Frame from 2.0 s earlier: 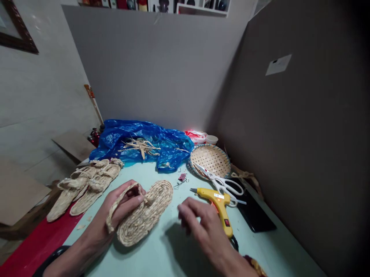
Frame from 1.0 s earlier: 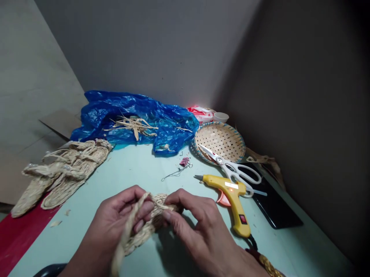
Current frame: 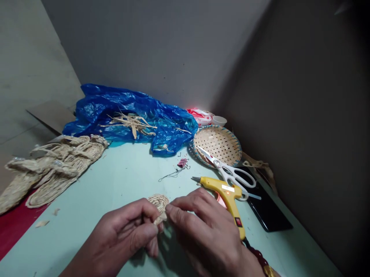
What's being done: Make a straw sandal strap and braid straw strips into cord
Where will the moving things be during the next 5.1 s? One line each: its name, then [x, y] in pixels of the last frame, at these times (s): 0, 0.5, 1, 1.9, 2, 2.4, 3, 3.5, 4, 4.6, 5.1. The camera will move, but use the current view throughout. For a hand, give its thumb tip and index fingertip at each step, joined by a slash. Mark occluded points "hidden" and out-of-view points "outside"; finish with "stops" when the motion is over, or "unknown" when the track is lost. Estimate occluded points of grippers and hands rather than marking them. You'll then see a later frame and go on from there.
oval woven straw sole: [157, 204] [157, 204] [157, 204] [157, 204] [157, 204] [157, 204] [157, 204] [157, 204] [109, 234] [117, 232] [127, 231]
braided straw strap: [161, 219] [164, 224] [163, 237] [165, 264] [165, 267] [146, 264] [154, 222] [161, 192] [147, 218] [142, 227] [142, 231]
left hand: [164, 221]/[158, 238] [161, 223]/[153, 236] [161, 234]/[150, 258] unknown
right hand: [177, 225]/[164, 219] [167, 232]/[164, 223] [170, 232]/[166, 239] outside outside outside [161, 268]/[163, 266] [171, 218]/[171, 221] [155, 240]/[140, 248] [156, 240]/[139, 249] [146, 250]/[133, 257]

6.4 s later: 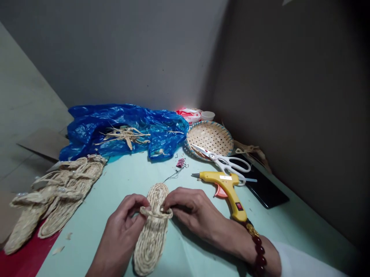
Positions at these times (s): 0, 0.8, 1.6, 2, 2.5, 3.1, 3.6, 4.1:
oval woven straw sole: [151, 229] [158, 220] [160, 221] [154, 217] [154, 213] [156, 216] [153, 207] [147, 211]
braided straw strap: [156, 215] [158, 207] [171, 218] [198, 209] [201, 235] [193, 240] [193, 221] [209, 221]
left hand: [152, 206]/[147, 207] [145, 207]/[140, 209] [162, 206]/[143, 206] [155, 204]/[131, 205] [158, 205]/[132, 201] [161, 209]/[145, 203] [153, 196]/[146, 191] [144, 198]/[143, 184]
right hand: [170, 213]/[161, 214] [167, 199]/[162, 195] [171, 195]/[167, 192] [183, 191]/[176, 193] [169, 210]/[166, 212] [171, 217]/[168, 230] [170, 201]/[164, 201] [178, 198]/[181, 196]

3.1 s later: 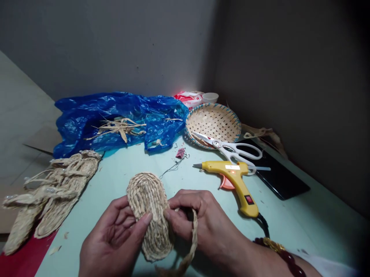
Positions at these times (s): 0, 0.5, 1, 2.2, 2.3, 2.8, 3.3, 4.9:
oval woven straw sole: [150, 216] [148, 205] [139, 211] [135, 202] stops
braided straw strap: [194, 242] [194, 220] [212, 226] [167, 248] [168, 249] [183, 250] [187, 251] hidden
left hand: [155, 209]/[138, 202] [147, 193]/[141, 187] [135, 197]/[135, 181] [166, 228]/[175, 240] [168, 228]/[176, 239] [163, 229]/[173, 249] [164, 225]/[145, 256] unknown
right hand: [167, 217]/[164, 232] [167, 199]/[161, 198] [172, 199]/[177, 194] [176, 215]/[183, 225] [174, 214]/[183, 224] [169, 224]/[178, 235] [170, 218]/[182, 237] [167, 221]/[160, 201]

